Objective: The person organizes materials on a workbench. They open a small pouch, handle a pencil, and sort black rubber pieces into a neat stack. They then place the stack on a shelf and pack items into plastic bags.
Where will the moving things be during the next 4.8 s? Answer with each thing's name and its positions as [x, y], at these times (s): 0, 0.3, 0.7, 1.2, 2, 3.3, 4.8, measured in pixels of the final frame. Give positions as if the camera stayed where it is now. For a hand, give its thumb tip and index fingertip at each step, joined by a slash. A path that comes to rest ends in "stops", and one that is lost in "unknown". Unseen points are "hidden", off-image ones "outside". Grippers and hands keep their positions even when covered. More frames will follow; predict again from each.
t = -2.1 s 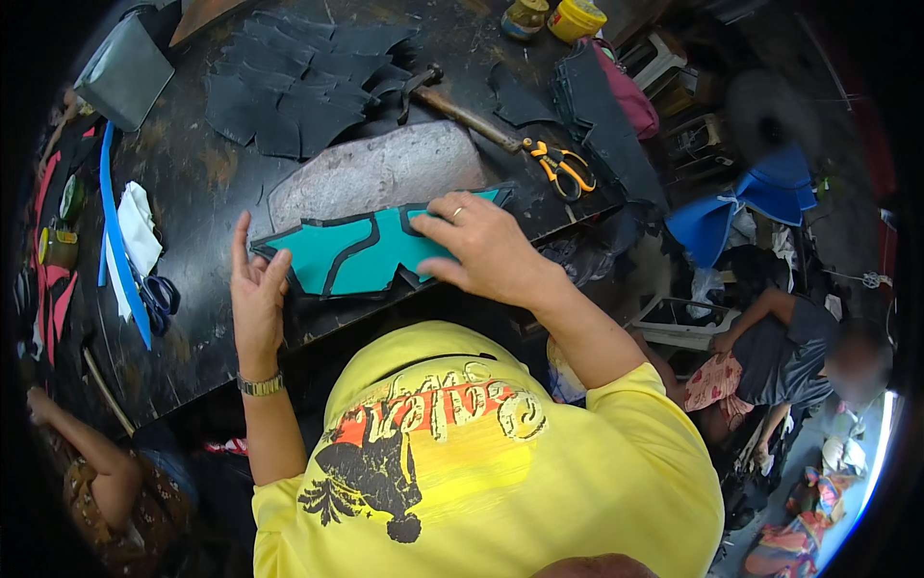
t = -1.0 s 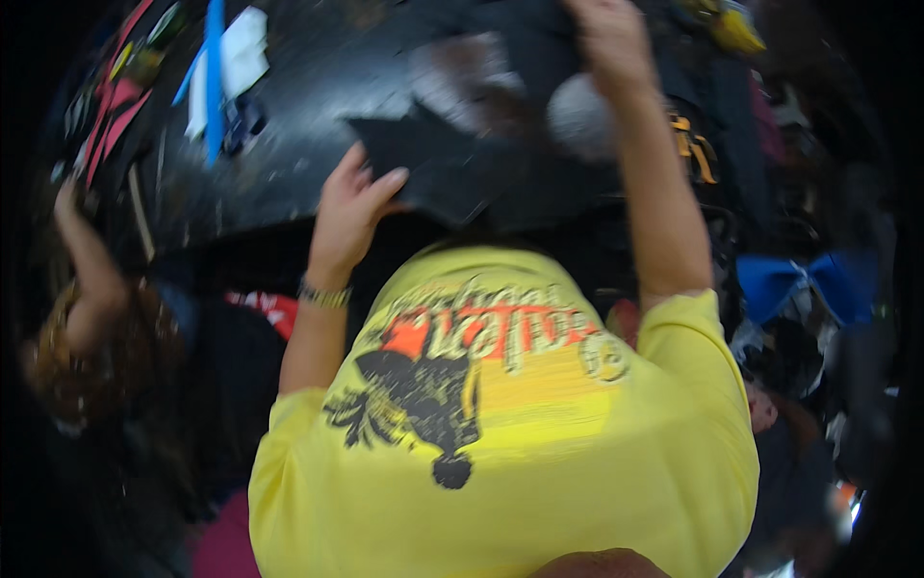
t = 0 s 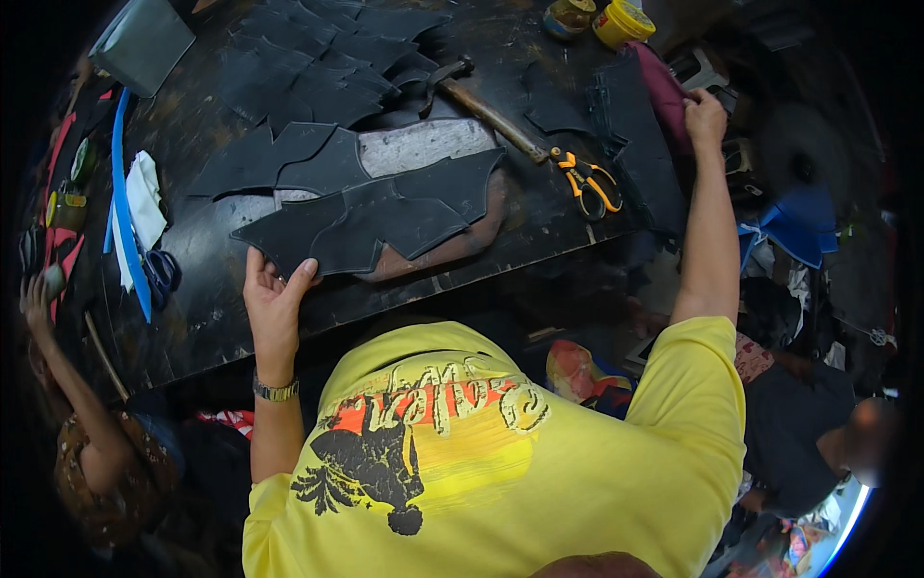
maroon zippered pouch: [664, 92] [673, 59] [314, 236] [329, 258] [226, 328] [257, 337] [233, 312]
black stitched shoe panel: [375, 217] [420, 182] [420, 182] [420, 182] [420, 182] [420, 182] [389, 196]
left hand: [310, 262]/[284, 226] [284, 257]/[222, 227] [291, 263]/[277, 219] [296, 264]/[261, 214] [182, 326]/[173, 304] [178, 375]/[209, 359] [423, 318]/[408, 255]
right hand: [684, 97]/[687, 90] [700, 72]/[703, 59] [383, 261]/[366, 243] [403, 270]/[388, 251] [194, 313]/[187, 301] [240, 345]/[225, 331] [432, 201]/[441, 187]

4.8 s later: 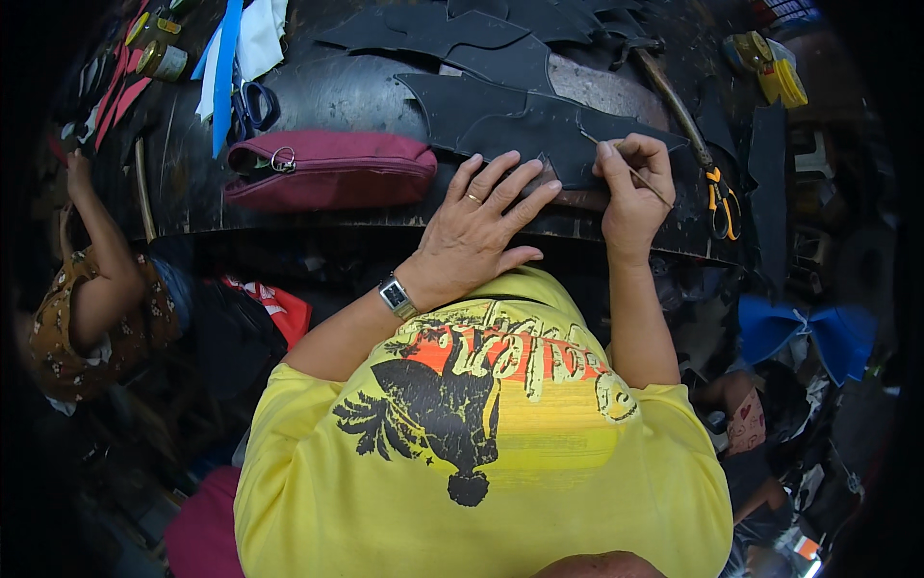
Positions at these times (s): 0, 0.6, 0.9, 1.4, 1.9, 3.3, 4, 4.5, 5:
thin marking pen: [630, 168] [596, 168] [593, 164] [663, 180] [638, 184] [634, 178] [630, 178] [708, 182] [681, 191]
left hand: [537, 257]/[557, 189] [526, 238]/[570, 192] [530, 228]/[568, 190] [518, 239]/[567, 192] [518, 231]/[566, 191] [517, 238]/[567, 190] [520, 231]/[566, 189] [517, 239]/[565, 190] [512, 229]/[568, 189]
right hand: [603, 149]/[616, 141] [582, 160]/[584, 142] [581, 160]/[582, 145] [625, 171]/[634, 161] [604, 178]/[609, 167] [603, 174]/[605, 166] [599, 175]/[599, 166] [682, 170]/[690, 161] [644, 179]/[651, 170]

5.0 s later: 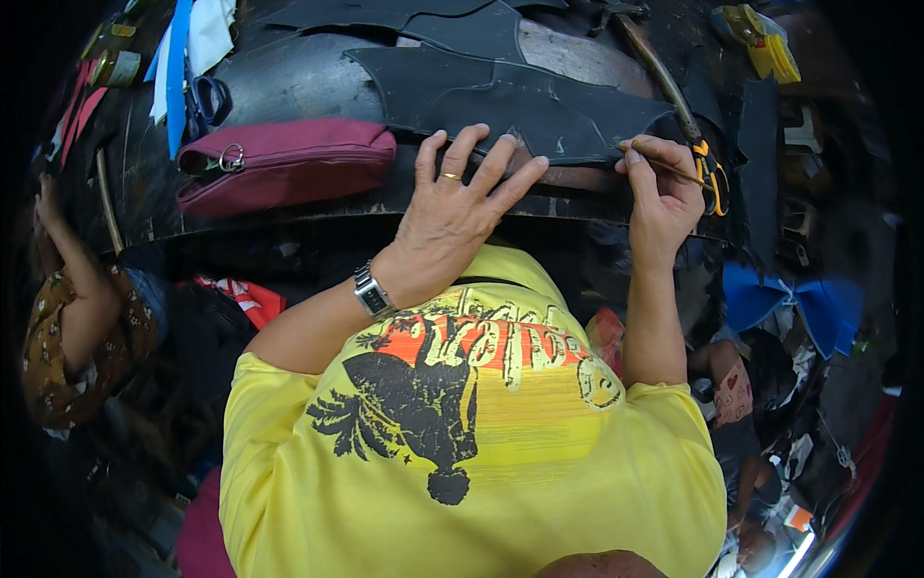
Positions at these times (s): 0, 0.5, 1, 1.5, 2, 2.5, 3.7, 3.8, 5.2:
maroon zippered pouch: [287, 166] [287, 166] [287, 166] [287, 166] [287, 166] [287, 166] [264, 174] [264, 173] [283, 166]
black stitched shoe panel: [513, 101] [510, 99] [504, 100] [505, 101] [557, 88] stops
thin marking pen: [667, 166] [619, 153] [586, 143] [551, 141] [573, 105] [236, 107] hidden hidden hidden
left hand: [484, 207]/[543, 164] [494, 211]/[542, 164] [495, 239]/[519, 184] [490, 235]/[514, 181] [494, 238]/[518, 191] [210, 198]/[155, 191] [252, 186]/[219, 159] [254, 185]/[216, 157] [186, 158]/[168, 143]
right hand: [627, 153]/[635, 144] [584, 147]/[587, 139] [541, 143]/[544, 131] [512, 143]/[509, 135] [539, 106]/[546, 88] [237, 146]/[213, 129] [270, 182]/[241, 152] [283, 176]/[248, 142] [416, 129]/[406, 74]

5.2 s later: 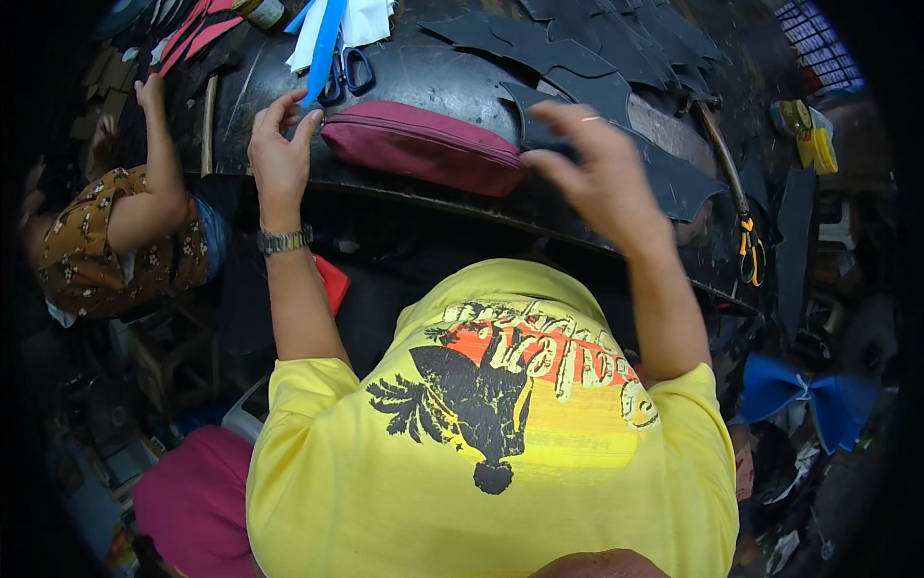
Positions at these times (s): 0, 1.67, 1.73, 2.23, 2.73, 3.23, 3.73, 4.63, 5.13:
maroon zippered pouch: [423, 147] [416, 161] [418, 159] [404, 164] [410, 151] [425, 149] [430, 149] [448, 143] [851, 230]
thin marking pen: hidden [326, 110] [324, 110] [346, 136] [355, 120] [356, 113] [364, 116] hidden hidden
left hand: [318, 112]/[304, 92] [345, 111]/[321, 90] [339, 112]/[310, 95] [333, 116]/[338, 109] [338, 112]/[354, 108] [367, 115]/[372, 102] [344, 108]/[362, 103] [381, 136]/[361, 99] [400, 154]/[404, 128]
right hand: [541, 155]/[546, 109] [343, 130]/[354, 105] [346, 134]/[353, 114] [356, 129]/[346, 117] [368, 101]/[378, 92] [423, 103]/[436, 95] [426, 95]/[441, 92] [473, 150]/[481, 133] [862, 236]/[868, 234]

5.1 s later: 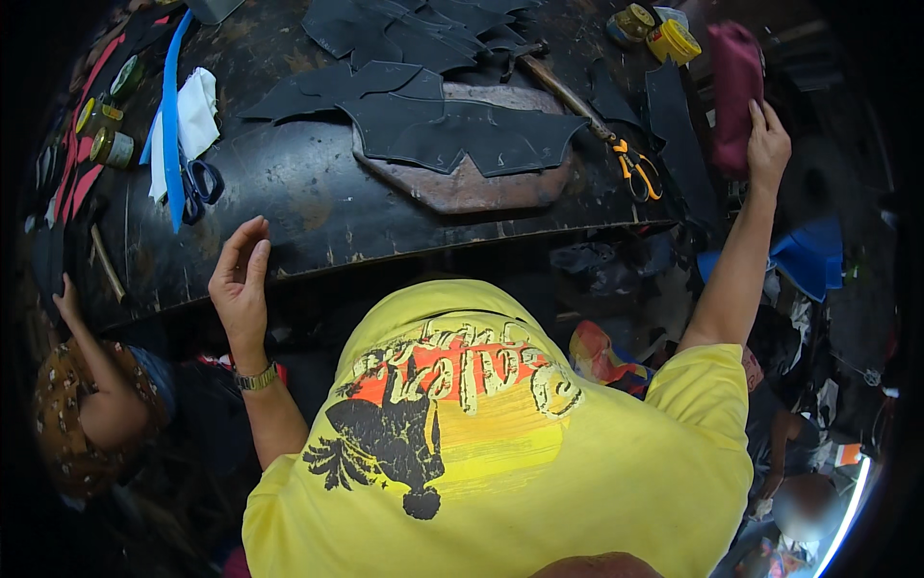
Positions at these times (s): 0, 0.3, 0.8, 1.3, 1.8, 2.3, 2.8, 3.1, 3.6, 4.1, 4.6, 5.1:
maroon zippered pouch: [735, 98] [704, 145] stops
black shoe panel with teal lining: [346, 90] [346, 90] [346, 90] [346, 90] [368, 101] [384, 40] [384, 40] [362, 30] [341, 29] [365, 120] [380, 148] [377, 155]
black stitched shoe panel: [465, 133] [465, 133] [465, 133] [431, 155] [438, 259] [429, 196] [406, 167] [411, 159] [396, 151] [420, 184] [409, 182] [407, 189]
left hand: [262, 244]/[257, 218] [307, 228]/[301, 197] [331, 155]/[323, 139] [332, 84]/[338, 85] [373, 49]/[383, 36] [274, 105]/[290, 90] [346, 138]/[350, 118] [346, 118]/[357, 103] [338, 115]/[345, 102] [294, 105]/[333, 96] [333, 102]/[347, 101] [335, 99]/[354, 105]
right hand: [751, 98]/[757, 92] [713, 142]/[718, 139] [524, 120]/[526, 89] [487, 158]/[488, 128] [520, 230]/[509, 210] [510, 190]/[505, 167] [440, 155]/[439, 121] [379, 39]/[406, 12] [373, 44]/[369, 21] [456, 80]/[437, 43] [378, 48]/[397, 8] [369, 60]/[394, 13]

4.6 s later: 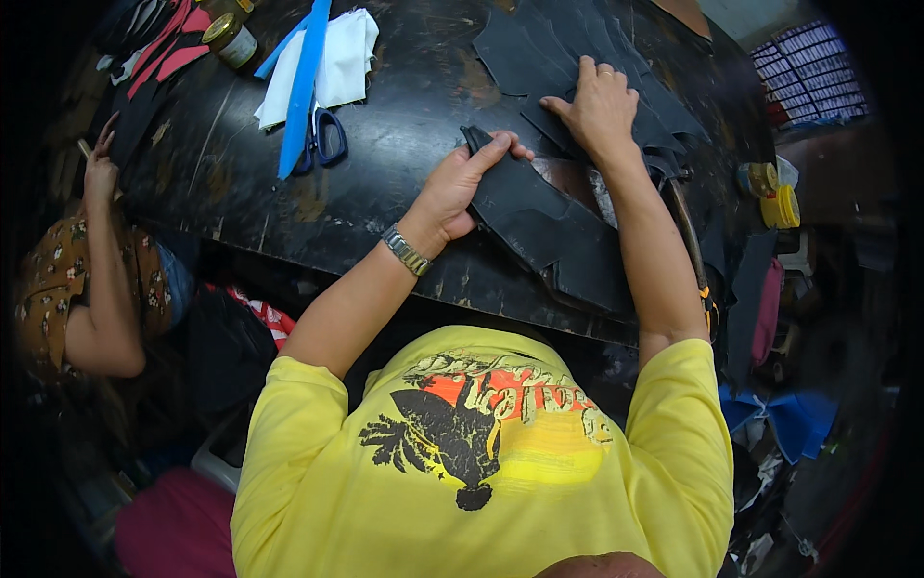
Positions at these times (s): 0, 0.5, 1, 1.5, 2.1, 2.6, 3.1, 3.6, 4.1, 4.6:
black stitched shoe panel: [546, 260] [541, 262] [557, 270] [556, 277] [554, 279] [554, 280] stops
black stitched shoe panel: [563, 94] [556, 90] [567, 173] [562, 229] [562, 231] [563, 227] hidden hidden hidden hidden
black stitched shoe panel: hidden hidden hidden [600, 73] [621, 76] [618, 95] [556, 215] [564, 227] stops
black stitched shoe panel: hidden hidden hidden hidden hidden hidden [591, 87] [591, 87] [593, 84] [571, 86]
left hand: [504, 137]/[514, 141] [507, 135]/[520, 150] [433, 113]/[513, 119] [523, 173]/[527, 127] [524, 174]/[516, 138] [524, 165]/[518, 131] [461, 136]/[521, 98] [523, 155]/[522, 130] stops
right hand: [552, 94]/[586, 66] [536, 99]/[578, 66] [607, 182]/[611, 126] [569, 97]/[604, 77] [583, 76]/[593, 64] [620, 61]/[623, 48] [587, 203]/[591, 185] [570, 108]/[603, 83] [590, 76]/[606, 69] [573, 91]/[588, 76]

